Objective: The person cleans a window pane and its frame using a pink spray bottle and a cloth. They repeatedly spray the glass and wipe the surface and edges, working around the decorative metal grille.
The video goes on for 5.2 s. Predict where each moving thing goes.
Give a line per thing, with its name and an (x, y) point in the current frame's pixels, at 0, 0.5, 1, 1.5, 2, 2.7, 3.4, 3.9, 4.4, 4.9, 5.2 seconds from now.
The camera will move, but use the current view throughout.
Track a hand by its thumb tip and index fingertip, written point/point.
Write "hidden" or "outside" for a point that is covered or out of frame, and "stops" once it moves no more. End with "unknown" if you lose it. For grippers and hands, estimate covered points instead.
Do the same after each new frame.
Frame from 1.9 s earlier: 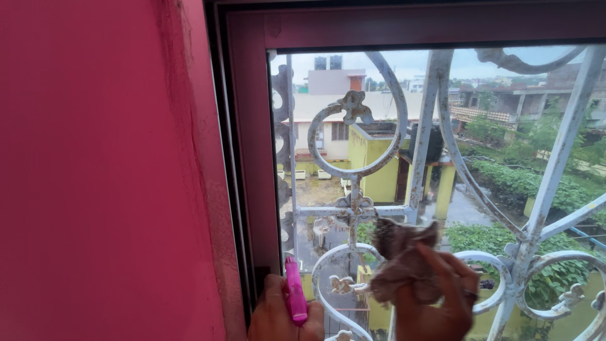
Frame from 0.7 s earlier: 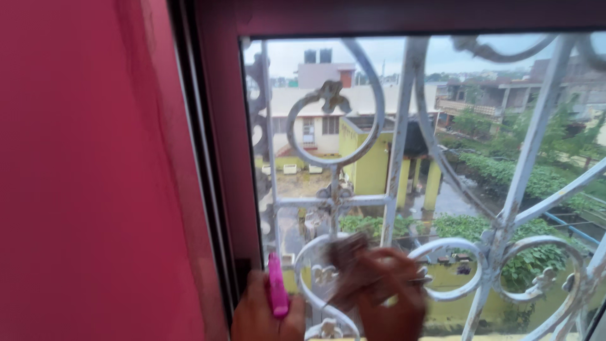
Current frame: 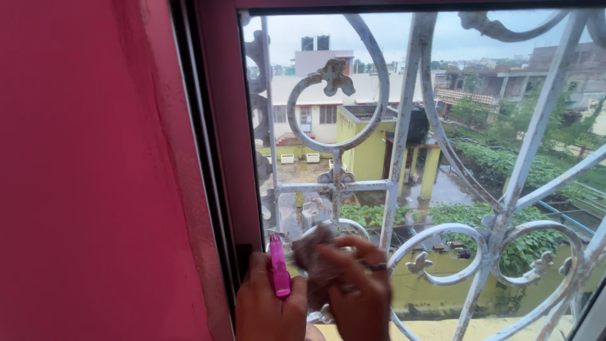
pink spray bottle: (279, 269) (276, 269) (277, 270) (309, 271) (301, 271) (279, 288) (284, 284) (279, 294) (288, 278) (282, 278) (288, 284)
brown knitted cloth: (317, 260) (313, 258) (392, 244) (385, 243) (371, 248) (383, 242) (398, 248) (306, 280) (399, 244) (382, 261) (381, 255)
left hand: (296, 273)/(275, 260) (288, 275)/(271, 258) (290, 272)/(275, 261) (319, 283)/(304, 261) (317, 280)/(298, 260) (294, 297)/(273, 275) (298, 293)/(264, 256) (297, 301)/(276, 271) (304, 284)/(284, 266) (298, 282)/(277, 263) (304, 290)/(285, 270)
right hand: (325, 277)/(325, 249) (313, 273)/(319, 249) (392, 255)/(409, 230) (388, 256)/(401, 232) (366, 257)/(380, 232) (378, 253)/(392, 231) (400, 260)/(413, 237) (302, 302)/(301, 277) (393, 258)/(415, 233) (372, 270)/(392, 247) (379, 263)/(394, 245)

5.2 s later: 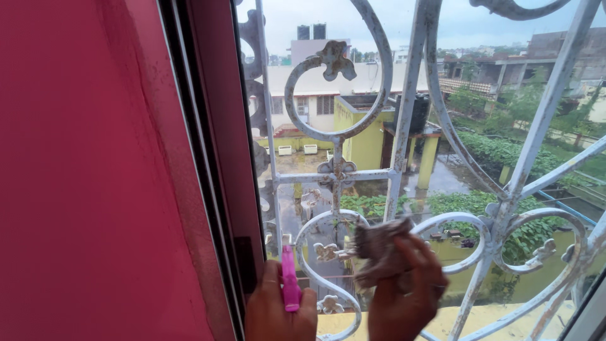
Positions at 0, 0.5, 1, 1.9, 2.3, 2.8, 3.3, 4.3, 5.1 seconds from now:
pink spray bottle: (290, 280) (286, 283) (291, 290) (278, 291) (277, 287) (289, 294) (278, 293) stops
brown knitted cloth: (383, 251) (321, 273) (323, 273) (309, 275) (355, 270) (315, 276) (359, 270) (381, 262) (344, 278)
left hand: (305, 286)/(287, 267) (309, 272)/(286, 265) (321, 309)/(281, 264) (300, 294)/(273, 267) (296, 294)/(276, 269) (304, 300)/(282, 270) (293, 299)/(272, 271) (287, 296)/(267, 270) (289, 295)/(267, 272)
right hand: (381, 259)/(397, 241) (331, 311)/(319, 266) (327, 294)/(326, 259) (310, 293)/(314, 264) (353, 284)/(368, 256) (323, 296)/(324, 273) (359, 281)/(376, 260) (372, 270)/(395, 251) (340, 285)/(355, 262)

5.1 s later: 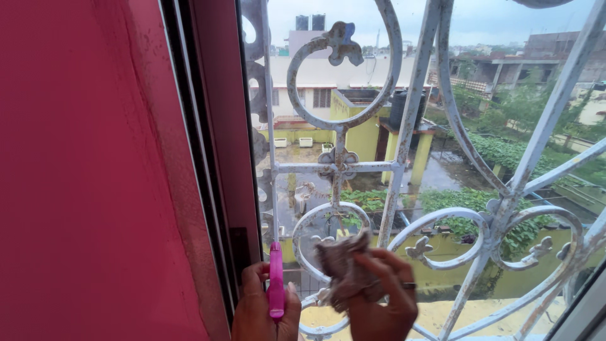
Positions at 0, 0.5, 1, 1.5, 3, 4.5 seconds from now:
pink spray bottle: (276, 282) (297, 288) (298, 288) (283, 281) (274, 283) (274, 288)
brown knitted cloth: (347, 270) (365, 259) (364, 263) (314, 268) (306, 273) (361, 257)
left hand: (288, 286)/(266, 263) (303, 293)/(290, 273) (304, 292)/(292, 266) (295, 287)/(275, 257) (281, 284)/(261, 258) (285, 288)/(262, 266)
right hand: (341, 277)/(358, 254) (354, 269)/(376, 250) (350, 269)/(376, 254) (305, 281)/(318, 263) (302, 281)/(315, 260) (359, 263)/(383, 240)

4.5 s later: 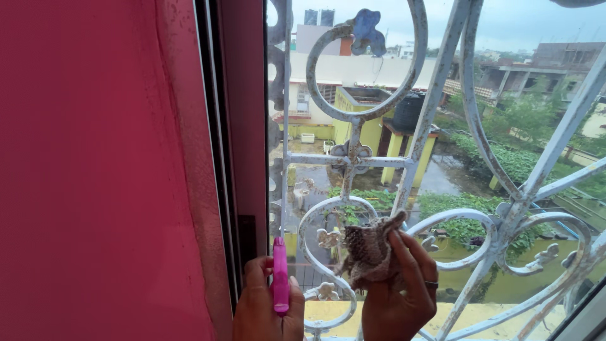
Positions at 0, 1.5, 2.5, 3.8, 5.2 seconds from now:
pink spray bottle: (280, 278) (282, 277) (281, 276) (277, 284) (274, 289)
brown knitted cloth: (371, 251) (325, 269) (356, 268) (302, 282) (310, 276)
left hand: (292, 278)/(270, 256) (290, 281)/(272, 255) (290, 276)/(270, 260) (284, 287)/(266, 266) (283, 290)/(264, 273)
right hand: (368, 257)/(394, 234) (328, 284)/(339, 251) (351, 280)/(377, 253) (294, 295)/(303, 269) (300, 286)/(316, 260)

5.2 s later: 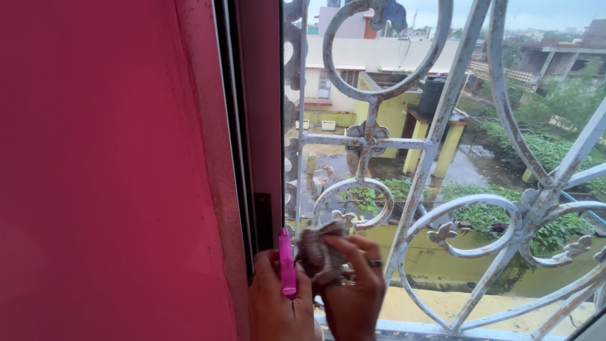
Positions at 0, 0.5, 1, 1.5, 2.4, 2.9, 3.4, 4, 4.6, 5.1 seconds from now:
pink spray bottle: (288, 264) (293, 263) (297, 264) (299, 262) (296, 261) (298, 260) (293, 259) (301, 256) stops
brown knitted cloth: (323, 254) (332, 266) (321, 257) (355, 264) (341, 266) (362, 255) (326, 269) (340, 258) (388, 262) (343, 260)
left hand: (296, 266)/(279, 249) (303, 263)/(283, 247) (305, 267)/(283, 248) (310, 263)/(290, 249) (308, 265)/(287, 247) (308, 260)/(288, 245) (301, 261)/(283, 247) (313, 260)/(292, 243) (310, 260)/(292, 246) (314, 264)/(292, 244)
right hand: (313, 263)/(329, 238) (328, 270)/(343, 245) (313, 270)/(327, 246) (351, 269)/(373, 246) (336, 270)/(355, 247) (353, 259)/(378, 239) (322, 277)/(337, 252) (338, 259)/(359, 238) (380, 262)/(418, 247) (347, 265)/(361, 243)

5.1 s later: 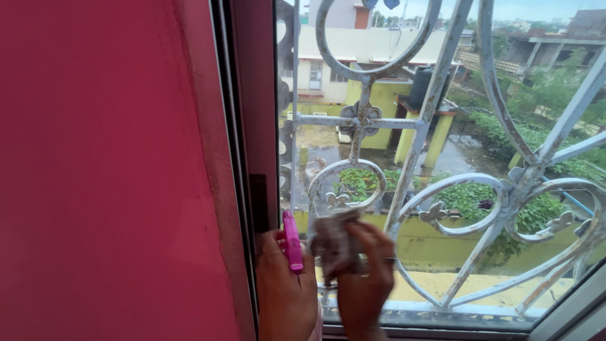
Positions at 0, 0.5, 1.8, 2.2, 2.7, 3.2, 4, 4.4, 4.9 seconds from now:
pink spray bottle: (293, 244) (290, 245) (293, 251) (300, 252) (301, 250) (302, 252) (301, 255) stops
brown knitted cloth: (334, 244) (364, 249) (341, 241) (331, 253) (345, 248) (345, 255) (340, 259) (334, 257) (369, 273)
left hand: (306, 249)/(283, 230) (300, 248)/(283, 236) (304, 261)/(283, 239) (307, 259)/(284, 239) (309, 260)/(287, 238) (311, 262)/(285, 240) (309, 263)/(288, 243) (308, 262)/(288, 243) (307, 267)/(290, 249)
right hand: (338, 249)/(352, 226) (359, 249)/(387, 233) (336, 246)/(352, 224) (325, 259)/(338, 239) (336, 248)/(354, 229) (341, 259)/(356, 237) (338, 258)/(350, 239) (329, 258)/(340, 240) (358, 265)/(391, 254)

